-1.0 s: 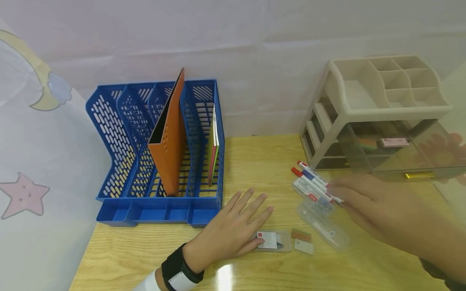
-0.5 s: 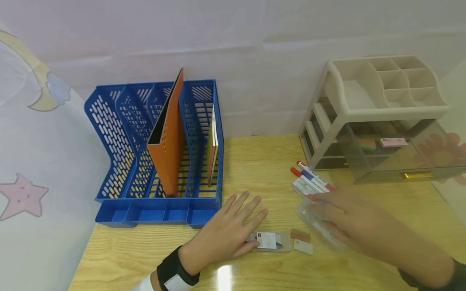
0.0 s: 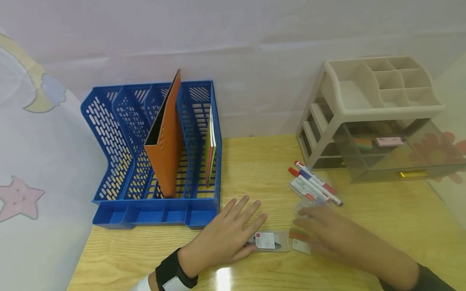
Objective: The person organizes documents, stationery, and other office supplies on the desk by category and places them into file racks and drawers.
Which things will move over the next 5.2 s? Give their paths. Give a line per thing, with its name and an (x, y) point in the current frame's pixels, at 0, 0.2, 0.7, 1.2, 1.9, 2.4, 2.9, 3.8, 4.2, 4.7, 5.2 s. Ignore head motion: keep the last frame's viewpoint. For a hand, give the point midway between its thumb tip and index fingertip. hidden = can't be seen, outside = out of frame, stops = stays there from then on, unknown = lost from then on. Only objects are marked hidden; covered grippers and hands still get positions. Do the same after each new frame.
left hand: (267, 234) (267, 235) (266, 235) (264, 234) (262, 228) (263, 221) (262, 220) (265, 216) (267, 212) stops
right hand: (304, 233) (304, 240) (298, 240) (299, 239) (307, 235) (325, 225) (365, 201) (391, 151) (371, 151) (372, 155) (367, 152)

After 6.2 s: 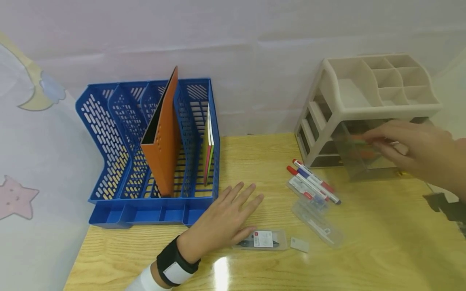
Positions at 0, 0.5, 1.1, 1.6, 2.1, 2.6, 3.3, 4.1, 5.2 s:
white eraser: (299, 244) (299, 244) (299, 244) (299, 244) (299, 244) (300, 239) (300, 233) hidden (394, 149)
left hand: (265, 214) (263, 219) (257, 223) (256, 224) (255, 228) (256, 230) (257, 229) (266, 226) (276, 222)
right hand: (374, 142) (370, 176) (327, 218) (307, 239) (302, 246) (301, 251) (301, 242) (334, 233) (409, 158)

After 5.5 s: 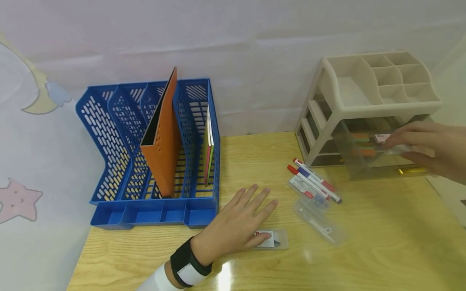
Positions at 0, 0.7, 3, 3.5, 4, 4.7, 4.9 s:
upper translucent drawer with gold handle: (390, 148) (390, 148) (390, 148) (390, 148) (400, 148) (398, 144) (395, 141)
left hand: (279, 220) (285, 219) (289, 234) (277, 235) (264, 231) (252, 228) (252, 228)

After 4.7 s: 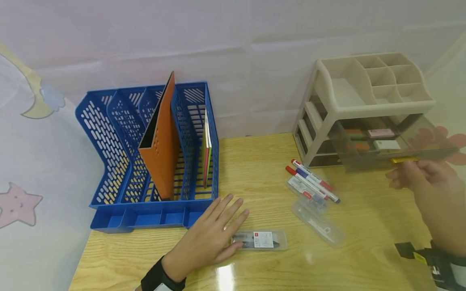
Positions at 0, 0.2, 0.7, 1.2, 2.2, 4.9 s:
upper translucent drawer with gold handle: (392, 143) (389, 141) (382, 135) (377, 128) (374, 124) (374, 124)
middle translucent drawer with gold handle: hidden hidden (340, 145) (340, 145) (340, 145) (371, 162)
left hand: (250, 229) (251, 229) (251, 229) (254, 229) (272, 226) (282, 215)
right hand: (407, 169) (404, 163) (391, 148) (382, 136) (382, 144) (392, 191)

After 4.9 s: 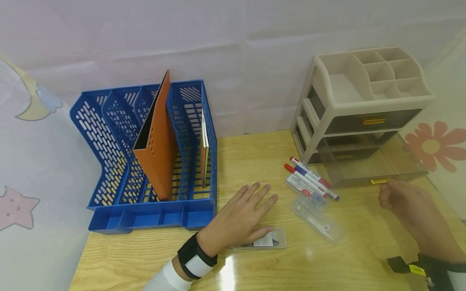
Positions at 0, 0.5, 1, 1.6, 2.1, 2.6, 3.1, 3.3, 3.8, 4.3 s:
red-capped whiteboard marker: (305, 180) (305, 180) (305, 180) (305, 180) (291, 170) (289, 171) (288, 178) (289, 181) (289, 185) (283, 187)
left hand: (281, 213) (281, 212) (277, 205) (271, 193) stops
right hand: (392, 188) (359, 202) (319, 200) (303, 176) (307, 183) (306, 184) (305, 184) (306, 188) (302, 189) (293, 189)

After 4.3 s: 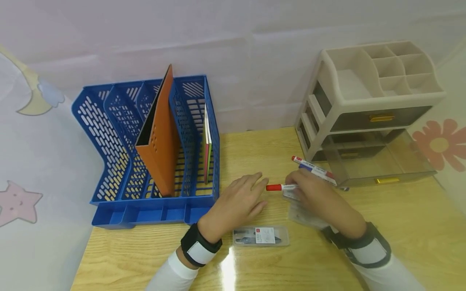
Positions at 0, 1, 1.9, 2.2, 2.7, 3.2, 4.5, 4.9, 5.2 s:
red-capped whiteboard marker: (290, 188) (288, 188) (293, 178) (299, 177) (329, 168) (368, 156) (357, 157) (350, 156) (343, 156)
left hand: (273, 192) (274, 191) (279, 191) (282, 192) (277, 196) (271, 207) (263, 225) (265, 227) (267, 226)
right hand: (297, 187) (291, 188) (292, 175) (295, 173) (323, 166) (366, 160) (361, 152) (353, 152) (348, 155)

